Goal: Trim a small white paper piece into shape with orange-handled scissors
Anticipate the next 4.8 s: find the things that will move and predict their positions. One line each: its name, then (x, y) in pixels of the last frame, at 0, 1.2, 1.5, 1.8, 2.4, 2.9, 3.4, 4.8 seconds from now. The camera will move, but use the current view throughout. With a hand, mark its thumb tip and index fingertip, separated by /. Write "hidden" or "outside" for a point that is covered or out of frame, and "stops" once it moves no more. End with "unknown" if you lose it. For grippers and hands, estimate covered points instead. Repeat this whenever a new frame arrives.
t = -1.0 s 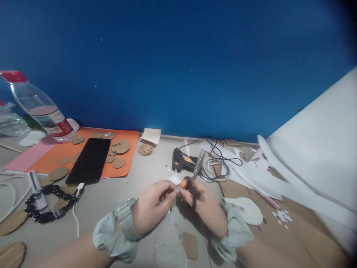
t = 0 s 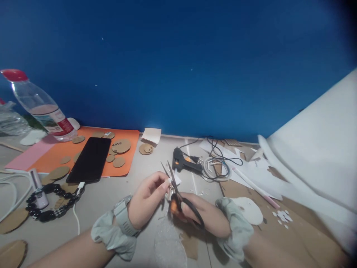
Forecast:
orange and black scissors: (176, 190) (175, 189) (175, 188) (175, 188) (175, 188) (196, 178) (196, 178) (179, 187)
small white paper piece: (171, 181) (169, 181) (170, 181) (170, 180) (170, 180) (178, 186) (178, 187) (170, 177)
left hand: (169, 179)/(169, 188) (168, 180)/(169, 187) (169, 180)/(170, 187) (169, 180)/(170, 186) (169, 180)/(171, 186) (176, 188)/(179, 194) (177, 192)/(179, 199) (168, 179)/(170, 185)
right hand: (180, 202)/(181, 215) (175, 201)/(178, 212) (175, 201)/(178, 212) (175, 202)/(178, 211) (173, 200)/(178, 209) (180, 184)/(181, 186) (180, 186)/(181, 187) (176, 200)/(172, 200)

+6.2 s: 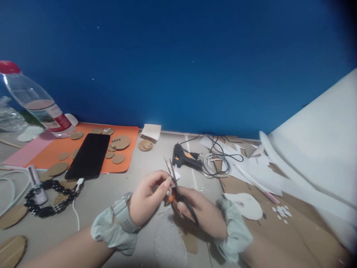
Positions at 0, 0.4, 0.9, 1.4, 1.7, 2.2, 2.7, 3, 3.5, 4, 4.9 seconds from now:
orange and black scissors: (176, 185) (176, 184) (177, 185) (176, 185) (176, 184) (194, 174) (194, 176) (193, 176) (193, 178) (195, 178) (179, 187)
small white paper piece: (171, 179) (172, 179) (172, 179) (172, 179) (172, 178) (176, 185) (178, 188) (177, 188) (177, 189) (177, 189) (166, 179)
left hand: (171, 178)/(172, 188) (171, 180)/(172, 191) (171, 181)/(173, 190) (171, 180)/(172, 190) (171, 180)/(173, 189) (175, 186)/(174, 197) (176, 190)/(175, 200) (175, 188)/(175, 198) (175, 190)/(176, 198) (176, 192)/(176, 200) (165, 178)/(168, 182)
right hand: (173, 202)/(171, 204) (174, 200)/(171, 203) (178, 203)/(174, 207) (178, 203)/(174, 207) (178, 202)/(173, 206) (177, 185)/(180, 186) (177, 186)/(181, 190) (176, 187)/(181, 191) (176, 187)/(181, 192) (177, 187)/(181, 193) (190, 201)/(186, 200)

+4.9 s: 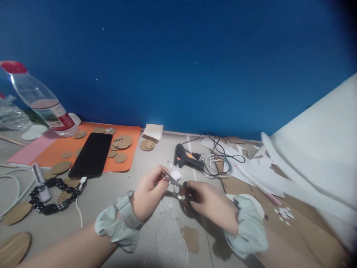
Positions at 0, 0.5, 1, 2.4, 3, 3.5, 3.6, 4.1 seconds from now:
orange and black scissors: (181, 186) (179, 187) (184, 180) (193, 174) (195, 172) (201, 174) stops
small white paper piece: (168, 179) (167, 180) (171, 178) (179, 187) (180, 186) (175, 181) (177, 183) (180, 184)
left hand: (167, 177)/(170, 181) (167, 178)/(170, 182) (170, 177)/(173, 182) (177, 189)/(178, 196) (178, 188)/(180, 197) (174, 181)/(175, 190) (176, 182)/(178, 191) (178, 187)/(182, 196)
right hand: (191, 201)/(188, 199) (191, 201)/(190, 200) (185, 192)/(185, 193) (179, 184)/(183, 188) (180, 182)/(183, 187) (181, 182)/(185, 185) (181, 183)/(183, 183) (181, 181)/(184, 187)

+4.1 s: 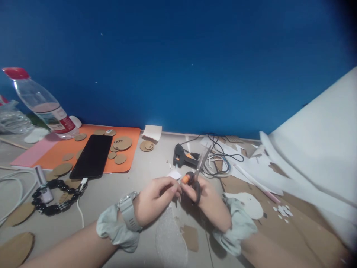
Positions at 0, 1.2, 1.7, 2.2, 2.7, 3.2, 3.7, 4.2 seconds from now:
orange and black scissors: (197, 173) (183, 181) (178, 183) (177, 184) (177, 183) (180, 181) (181, 183) (177, 184)
small white paper piece: (179, 183) (172, 178) (174, 179) (173, 179) (173, 179) (174, 177) (174, 175) (171, 177)
left hand: (177, 186)/(181, 195) (172, 177)/(173, 186) (172, 180)/(174, 188) (172, 180)/(173, 188) (171, 180)/(173, 189) (172, 177)/(175, 184) (171, 177)/(174, 184) (171, 177)/(171, 186)
right hand: (180, 181)/(183, 186) (184, 188)/(182, 203) (179, 197)/(181, 208) (176, 197)/(178, 206) (174, 198)/(175, 206) (176, 190)/(178, 201) (193, 193)/(184, 215) (176, 200)/(176, 205)

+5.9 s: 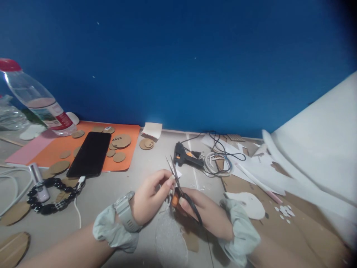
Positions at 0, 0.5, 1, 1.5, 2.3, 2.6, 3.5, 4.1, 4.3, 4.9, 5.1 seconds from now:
orange and black scissors: (177, 182) (178, 184) (197, 175) (200, 175) (201, 174) (200, 174) (198, 175) (199, 175) (199, 175) (198, 172) (180, 181)
small white paper piece: (173, 177) (174, 178) (176, 178) (180, 183) (180, 182) (180, 184) (179, 184) (179, 183) (179, 184) (178, 182) (171, 174)
left hand: (172, 179)/(174, 187) (172, 178)/(174, 187) (173, 178)/(176, 186) (178, 185)/(181, 195) (178, 185)/(179, 194) (178, 187)/(180, 195) (176, 186)/(178, 190) (177, 187)/(179, 193) (177, 186)/(180, 192) (176, 182)/(177, 188) (171, 175)/(172, 182)
right hand: (177, 197)/(178, 208) (178, 197)/(182, 209) (179, 184)/(180, 187) (182, 182)/(183, 184) (182, 181)/(184, 184) (181, 182)/(183, 185) (180, 182)/(181, 187) (181, 183)/(182, 186) (181, 183)/(182, 186) (183, 180)/(183, 189) (179, 190)/(178, 205)

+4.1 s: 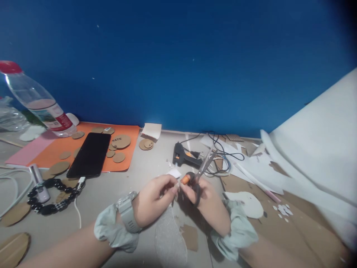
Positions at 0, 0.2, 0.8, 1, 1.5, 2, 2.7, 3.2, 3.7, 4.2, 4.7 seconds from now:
orange and black scissors: (198, 175) (198, 175) (197, 172) (179, 181) (177, 182) (176, 181) (176, 181) (176, 181) (194, 174) (197, 175) (198, 175)
small white paper piece: (178, 183) (178, 183) (177, 182) (171, 174) (172, 176) (172, 176) (172, 175) (172, 176) (174, 178) (179, 185) (179, 184)
left hand: (177, 187)/(179, 192) (177, 185)/(179, 191) (175, 182)/(176, 188) (170, 175)/(171, 181) (171, 177)/(173, 182) (171, 177)/(173, 184) (171, 176)/(172, 182) (171, 176)/(172, 183) (173, 179)/(175, 185) (176, 188)/(180, 192) (177, 188)/(180, 192)
right hand: (180, 182)/(181, 186) (180, 183)/(181, 185) (182, 179)/(182, 189) (178, 190)/(177, 204) (174, 197)/(173, 206) (174, 196)/(173, 204) (175, 196)/(177, 206) (174, 196)/(175, 205) (178, 184)/(178, 186) (179, 184)/(181, 186) (180, 184)/(182, 187)

